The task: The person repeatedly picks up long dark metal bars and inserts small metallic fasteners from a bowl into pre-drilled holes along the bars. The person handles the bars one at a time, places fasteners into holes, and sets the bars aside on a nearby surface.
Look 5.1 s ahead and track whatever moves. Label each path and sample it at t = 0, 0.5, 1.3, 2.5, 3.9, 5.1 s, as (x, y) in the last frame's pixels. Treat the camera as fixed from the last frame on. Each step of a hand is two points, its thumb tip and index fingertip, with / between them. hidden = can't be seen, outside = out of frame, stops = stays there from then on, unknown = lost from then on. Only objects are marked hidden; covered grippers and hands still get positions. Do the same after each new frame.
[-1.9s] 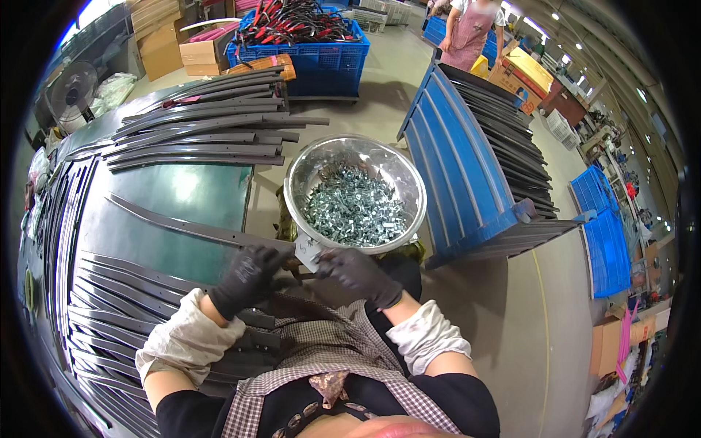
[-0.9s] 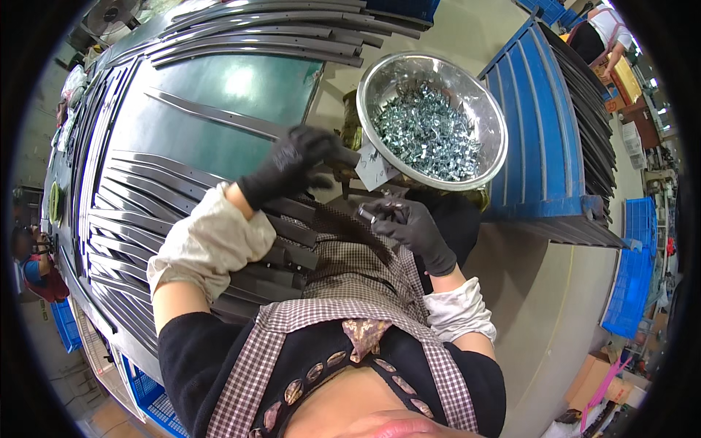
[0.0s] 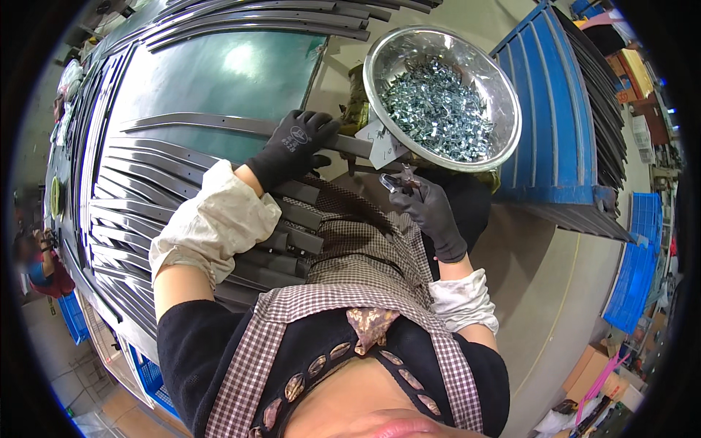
long dark curved metal bar: (243, 125) (204, 129) (249, 120) (251, 119) hidden (220, 134)
long dark curved metal bar: (254, 26) (254, 26) (254, 26) (254, 26) (252, 45) (244, 108)
small metal pliers: (403, 182) (408, 184) (390, 172) (382, 175) (453, 116) (373, 199)
small silver spring clip: (387, 183) (394, 184) (376, 169) hidden hidden hidden
left hand: (327, 157)/(339, 124) (336, 159)/(346, 137) (321, 159)/(337, 133) (321, 160)/(335, 133) (308, 68)/(308, 56) (337, 208)/(355, 200)
right hand: (394, 197)/(389, 180) (398, 198)/(393, 182) (382, 181)/(385, 161) (379, 180)/(381, 174) (446, 115)/(451, 115) (359, 218)/(359, 179)

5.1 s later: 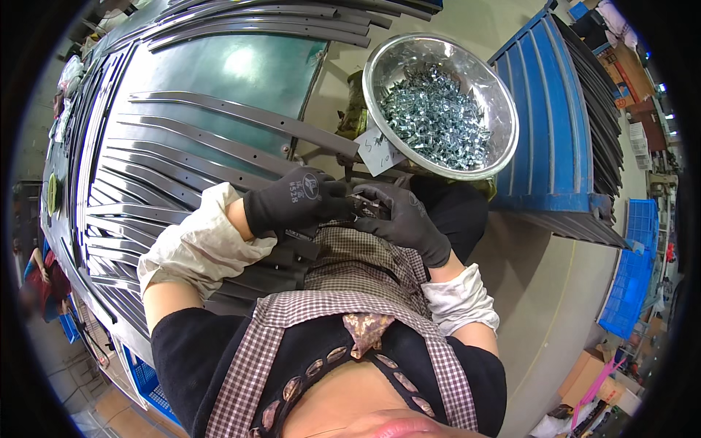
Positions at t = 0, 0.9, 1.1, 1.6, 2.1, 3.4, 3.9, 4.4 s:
long dark curved metal bar: (254, 30) (254, 30) (254, 30) (254, 30) (254, 30) (256, 46) (242, 109) (248, 113)
small metal pliers: (370, 206) (366, 166) (370, 158) (366, 169) (360, 165) (431, 123) (361, 152) (355, 186)
small silver spring clip: (357, 204) (354, 164) hidden hidden hidden hidden hidden hidden
left hand: (334, 214)/(352, 207) (317, 159)/(328, 137) (319, 157)/(330, 134) (320, 156)/(331, 131) (315, 155)/(331, 133) (304, 70)/(304, 55) (302, 150)/(311, 130) (334, 190)/(320, 197)
right hand: (356, 225)/(357, 186) (353, 173)/(357, 166) (359, 161)/(369, 164) (375, 176)/(378, 177) (358, 174)/(370, 172) (425, 128)/(426, 110) (357, 164)/(360, 127) (343, 213)/(337, 163)

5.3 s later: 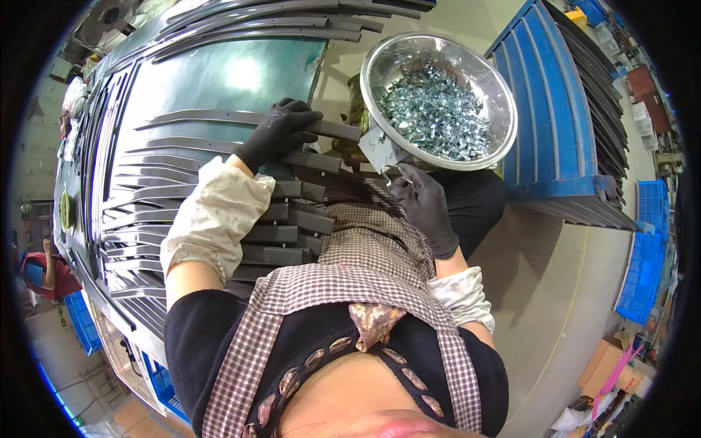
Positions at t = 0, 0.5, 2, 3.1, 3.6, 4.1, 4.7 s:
long dark curved metal bar: (243, 117) (251, 121) (219, 121) hidden hidden hidden hidden
long dark curved metal bar: hidden hidden hidden hidden (255, 34) (249, 87) (250, 100)
small metal pliers: (401, 183) (374, 161) (383, 171) hidden hidden (443, 133) (375, 161)
small silver spring clip: (388, 174) (365, 158) hidden hidden hidden hidden hidden
small silver spring clip: hidden hidden hidden hidden hidden (432, 128) (351, 158)
left hand: (312, 136)/(319, 115) (314, 151)/(323, 131) (325, 151)/(332, 142) (300, 26)/(295, 5) (297, 62)/(293, 45) (303, 104)/(297, 93) (342, 164)/(346, 143)
right hand: (394, 185)/(397, 168) (369, 165)/(372, 143) (380, 171)/(383, 166) (442, 134)/(445, 127) (447, 122)/(457, 121) (432, 136)/(427, 136) (370, 167)/(363, 160)

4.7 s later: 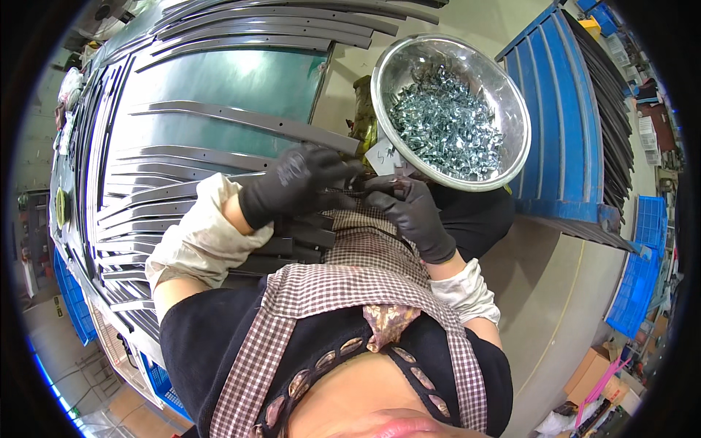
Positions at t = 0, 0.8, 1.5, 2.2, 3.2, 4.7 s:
long dark curved metal bar: (243, 118) (243, 118) (247, 123) (251, 125) (216, 155) (216, 155)
small metal pliers: (378, 189) (380, 182) (378, 164) hidden hidden hidden
small silver spring clip: (353, 186) (361, 177) (366, 156) hidden hidden hidden
left hand: (343, 192)/(348, 170) (332, 171)/(344, 150) (326, 160)/(334, 139) (322, 158)/(335, 139) (298, 72)/(305, 34) (343, 192)/(360, 176)
right hand: (373, 197)/(365, 188) (368, 198)/(374, 166) (372, 166)/(373, 158) (380, 179)/(383, 173) (434, 143)/(434, 138) (362, 180)/(367, 155)

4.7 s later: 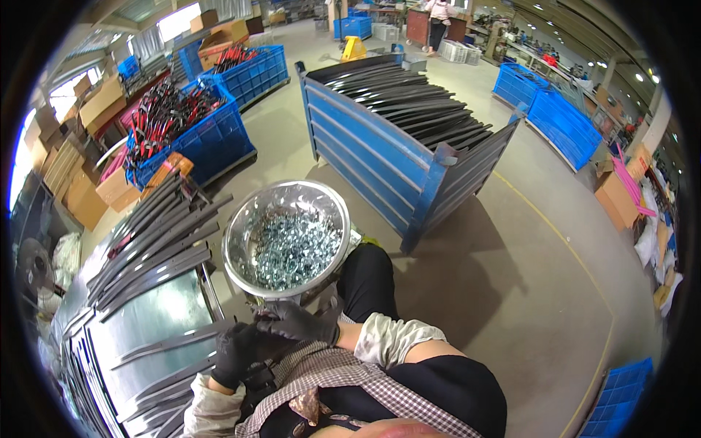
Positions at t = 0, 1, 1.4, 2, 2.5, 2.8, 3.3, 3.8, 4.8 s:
long dark curved metal bar: (175, 341) (172, 341) (176, 341) (177, 341) (164, 354) (161, 354) (162, 355) (162, 376) hidden
long dark curved metal bar: hidden (153, 277) (153, 277) (153, 277) (153, 277) (153, 277) (153, 277) (153, 277) (174, 312)
small metal pliers: hidden (266, 317) (265, 313) (272, 319) hidden hidden hidden hidden (281, 279)
left hand: (259, 344)/(259, 327) (224, 337)/(218, 322) (233, 336)/(228, 321) (232, 335)/(227, 319) (241, 329)/(236, 318) (241, 328)/(236, 319) (242, 328)/(236, 318) (243, 343)/(238, 323) (211, 301)/(205, 296)
right hand: (260, 328)/(254, 313) (264, 326)/(260, 310) (260, 321)/(257, 315) (272, 320)/(273, 316) (299, 277)/(301, 266) (309, 268)/(304, 253) (307, 264)/(310, 257) (310, 241)/(314, 242) (284, 288)/(279, 286)

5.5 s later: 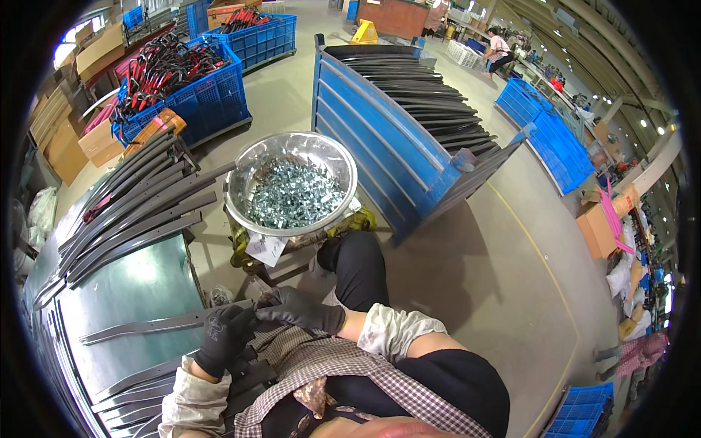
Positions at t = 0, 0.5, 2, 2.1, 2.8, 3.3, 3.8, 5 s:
long dark curved metal bar: (170, 323) (170, 323) (163, 315) (163, 315) (145, 327) (142, 328) (142, 329) hidden
small metal pliers: (266, 303) (276, 305) (270, 288) (269, 288) hidden hidden hidden (252, 261)
left hand: (252, 329)/(249, 315) (256, 340)/(264, 313) (225, 310)/(219, 289) (225, 310)/(219, 289) (231, 304)/(227, 291) (230, 302)/(226, 286) (228, 301)/(226, 287) (240, 293)/(239, 271)
right hand: (260, 313)/(257, 311) (277, 323)/(263, 301) (276, 291)/(274, 286) (275, 292)/(272, 286) (305, 214)/(306, 207) (311, 202)/(311, 196) (308, 195)/(311, 191) (241, 284)/(238, 275)

